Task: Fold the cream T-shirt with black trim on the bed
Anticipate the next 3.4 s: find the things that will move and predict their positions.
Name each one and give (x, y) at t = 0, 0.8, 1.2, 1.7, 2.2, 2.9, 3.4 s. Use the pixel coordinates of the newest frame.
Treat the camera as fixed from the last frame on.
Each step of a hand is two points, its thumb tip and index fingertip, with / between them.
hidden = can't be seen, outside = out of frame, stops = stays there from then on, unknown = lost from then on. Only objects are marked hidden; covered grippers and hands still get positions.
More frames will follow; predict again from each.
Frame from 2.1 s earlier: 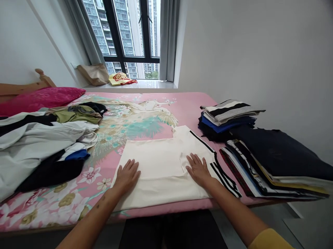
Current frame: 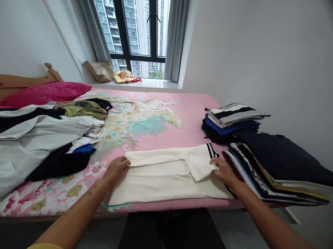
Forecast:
cream T-shirt with black trim: (169, 176) (171, 176) (181, 175) (181, 174) (186, 165) (182, 165) (177, 174)
left hand: (128, 166)/(131, 166) (201, 186)/(199, 174) (197, 168)/(199, 168) (221, 180)/(219, 164) (205, 158)/(204, 156) (216, 169)/(216, 163) (194, 165)/(191, 155)
right hand: (215, 170)/(210, 166) (219, 172)/(217, 170) (229, 170)/(225, 167) (228, 171)/(224, 168) (209, 157)/(204, 151) (216, 142)/(212, 138) (201, 154)/(202, 146)

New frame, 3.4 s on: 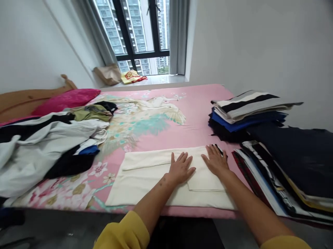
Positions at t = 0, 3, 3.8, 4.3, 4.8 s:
cream T-shirt with black trim: (172, 178) (204, 170) (204, 174) (209, 186) (208, 184)
left hand: (194, 168)/(191, 156) (217, 175)/(211, 161) (234, 204)/(229, 180) (230, 216)/(238, 194) (190, 175)/(197, 160)

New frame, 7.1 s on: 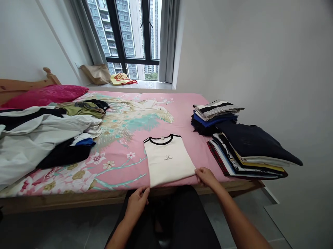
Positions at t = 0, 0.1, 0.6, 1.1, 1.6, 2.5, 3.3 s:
cream T-shirt with black trim: (168, 160) (167, 160) (167, 160) (167, 160) (166, 159) (152, 173) (157, 155)
left hand: (148, 188)/(148, 187) (145, 186)/(145, 185) (162, 178)/(156, 165) (155, 154)/(150, 147) (152, 178)/(150, 179) (132, 177)/(133, 174) (132, 142)/(139, 148)
right hand: (197, 170)/(197, 173) (199, 168)/(199, 169) (184, 169)/(186, 160) (175, 157)/(176, 150) (187, 163)/(190, 167) (174, 181)/(166, 180) (176, 168)/(175, 168)

